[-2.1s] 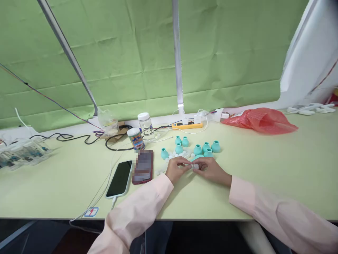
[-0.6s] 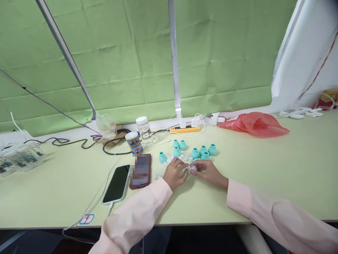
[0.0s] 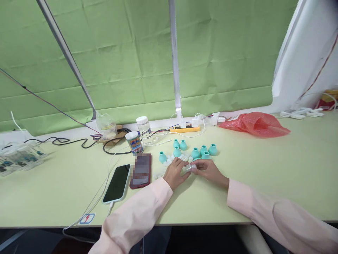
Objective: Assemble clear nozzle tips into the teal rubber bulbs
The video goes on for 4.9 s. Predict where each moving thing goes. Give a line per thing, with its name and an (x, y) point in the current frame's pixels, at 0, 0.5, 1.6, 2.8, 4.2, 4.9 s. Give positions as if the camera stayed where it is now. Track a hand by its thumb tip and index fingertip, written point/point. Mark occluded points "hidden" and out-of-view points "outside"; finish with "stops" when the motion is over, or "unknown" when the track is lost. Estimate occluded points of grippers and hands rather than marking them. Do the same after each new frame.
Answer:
teal rubber bulb: (205, 155) (205, 155) (205, 155) (205, 155) (202, 160) (200, 168)
clear nozzle base: (191, 167) (191, 166) (190, 168) (191, 167) (186, 162) (190, 166)
left hand: (190, 172)/(191, 164) (189, 171)/(190, 165) (191, 173)/(191, 166) (190, 172)/(190, 163) (186, 164)/(185, 160) (188, 167)/(189, 166)
right hand: (193, 171)/(189, 166) (192, 172)/(188, 166) (192, 173)/(188, 168) (193, 170)/(189, 162) (200, 164)/(199, 156) (198, 169)/(195, 165)

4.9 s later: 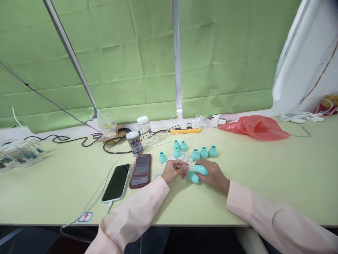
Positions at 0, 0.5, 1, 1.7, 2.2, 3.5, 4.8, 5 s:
clear nozzle base: (191, 167) (190, 167) (191, 168) (191, 170) (197, 172) (192, 164) (190, 168) (190, 168)
left hand: (189, 168)/(189, 167) (190, 170)/(191, 165) (191, 172)/(193, 165) (191, 174)/(194, 167) (176, 159)/(180, 154) (170, 170)/(171, 163) (173, 163)/(175, 165) (173, 163)/(175, 165)
right hand: (199, 171)/(196, 167) (197, 171)/(194, 167) (195, 173)/(194, 168) (195, 176)/(196, 172) (200, 183)/(198, 178) (192, 171)/(197, 175) (191, 175)/(195, 179) (191, 175)/(195, 178)

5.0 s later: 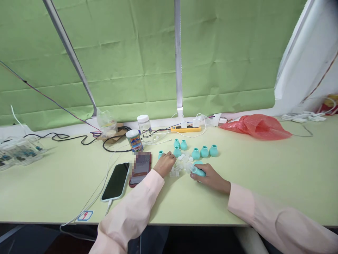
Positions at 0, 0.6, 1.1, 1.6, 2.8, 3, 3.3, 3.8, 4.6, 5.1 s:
teal rubber bulb: (199, 172) (199, 171) (201, 170) (200, 171) (225, 141) (230, 144) (230, 147) stops
clear nozzle base: (191, 167) (191, 166) (193, 166) (192, 167) (226, 132) (234, 135) (232, 141) stops
clear nozzle tip: (174, 158) (178, 155) (185, 161) (187, 164) (227, 127) (235, 130) (233, 136) stops
left hand: (174, 162)/(175, 164) (181, 156)/(181, 155) (187, 164)/(187, 161) (186, 163)/(186, 165) (182, 165)/(180, 161) (184, 174)/(180, 165) (182, 172)/(181, 165) (182, 168)/(180, 168) (178, 164)/(182, 163) (180, 165)/(182, 164)
right hand: (192, 174)/(196, 178) (193, 173)/(191, 172) (194, 171)/(192, 171) (194, 171)/(194, 175) (224, 138)/(226, 134) (229, 138)/(231, 137) (226, 145)/(231, 141) (222, 143)/(234, 134) (191, 172)/(187, 165) (190, 174)/(185, 167)

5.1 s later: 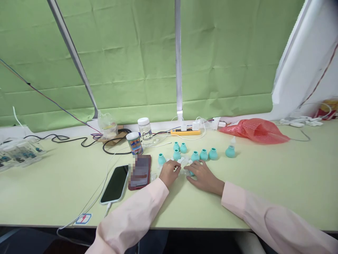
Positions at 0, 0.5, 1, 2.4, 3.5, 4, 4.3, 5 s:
clear nozzle base: (187, 170) (189, 169) (189, 169) (187, 170) (187, 170) (187, 170) (184, 167) (182, 163)
left hand: (180, 167)/(182, 167) (185, 169)/(187, 167) (188, 170)/(190, 166) (189, 174)/(192, 166) (189, 174)/(192, 167) (188, 174)/(190, 166) (187, 170)/(187, 164) (184, 163)/(182, 162)
right hand: (189, 176)/(185, 170) (190, 172)/(187, 167) (189, 172)/(186, 169) (190, 170)/(187, 171) (190, 172)/(186, 173) (191, 172)/(188, 169) (198, 176)/(191, 168) (193, 171)/(190, 165)

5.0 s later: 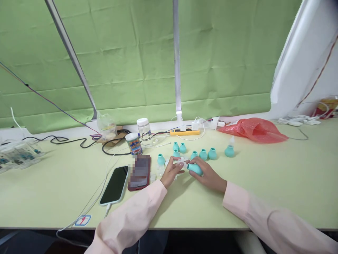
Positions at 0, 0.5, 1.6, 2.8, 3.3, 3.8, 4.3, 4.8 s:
teal rubber bulb: (195, 169) (196, 175) (194, 181) (198, 171) (197, 170) (197, 171) (199, 172) (196, 173)
clear nozzle base: (181, 163) (186, 173) (187, 182) (190, 169) stops
clear nozzle tip: hidden hidden hidden hidden (173, 161) (177, 161) (181, 163) (182, 164)
left hand: (183, 163)/(181, 163) (184, 166)/(180, 177) (185, 177)/(181, 189) (173, 163)/(177, 155) (175, 163)/(177, 160) (181, 162)/(179, 158) (182, 164)/(185, 165) (181, 163)/(182, 167)
right hand: (192, 171)/(189, 165) (191, 178)/(189, 172) (193, 190)/(191, 189) (190, 173)/(191, 174) (190, 173)/(192, 175) (190, 174)/(191, 174) (192, 174)/(192, 174) (191, 174)/(190, 172)

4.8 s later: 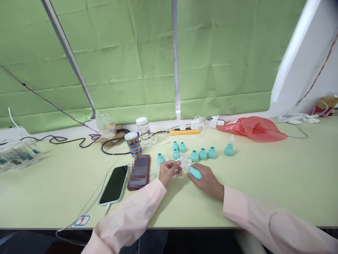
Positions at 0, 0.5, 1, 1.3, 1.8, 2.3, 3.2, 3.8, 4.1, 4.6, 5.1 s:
teal rubber bulb: (195, 173) (195, 174) (201, 177) (201, 178) (196, 173) (196, 173) (196, 170) (193, 175) (195, 178) (196, 180) (215, 156)
clear nozzle base: (187, 168) (187, 169) (189, 172) (189, 171) (188, 169) (188, 168) (187, 165) (185, 168) (185, 169) (187, 169) (216, 148)
clear nozzle tip: (181, 164) (179, 163) (181, 164) (181, 164) (180, 164) (181, 164) (182, 162) (180, 164) (181, 165) (183, 163) (217, 145)
left hand: (180, 162)/(181, 167) (179, 162)/(179, 167) (182, 163)/(181, 168) (183, 163)/(181, 167) (181, 163)/(181, 168) (181, 163)/(184, 166) (179, 161)/(183, 160) (178, 162)/(181, 161) (179, 163)/(183, 162) (182, 164)/(186, 161) (181, 168)/(183, 165)
right hand: (190, 173)/(189, 172) (187, 174)/(191, 178) (192, 171)/(191, 178) (191, 172)/(192, 178) (188, 174)/(193, 179) (189, 174)/(189, 175) (191, 171)/(189, 164) (188, 170)/(188, 175) (189, 168)/(188, 177) (189, 171)/(186, 174) (213, 151)/(219, 155)

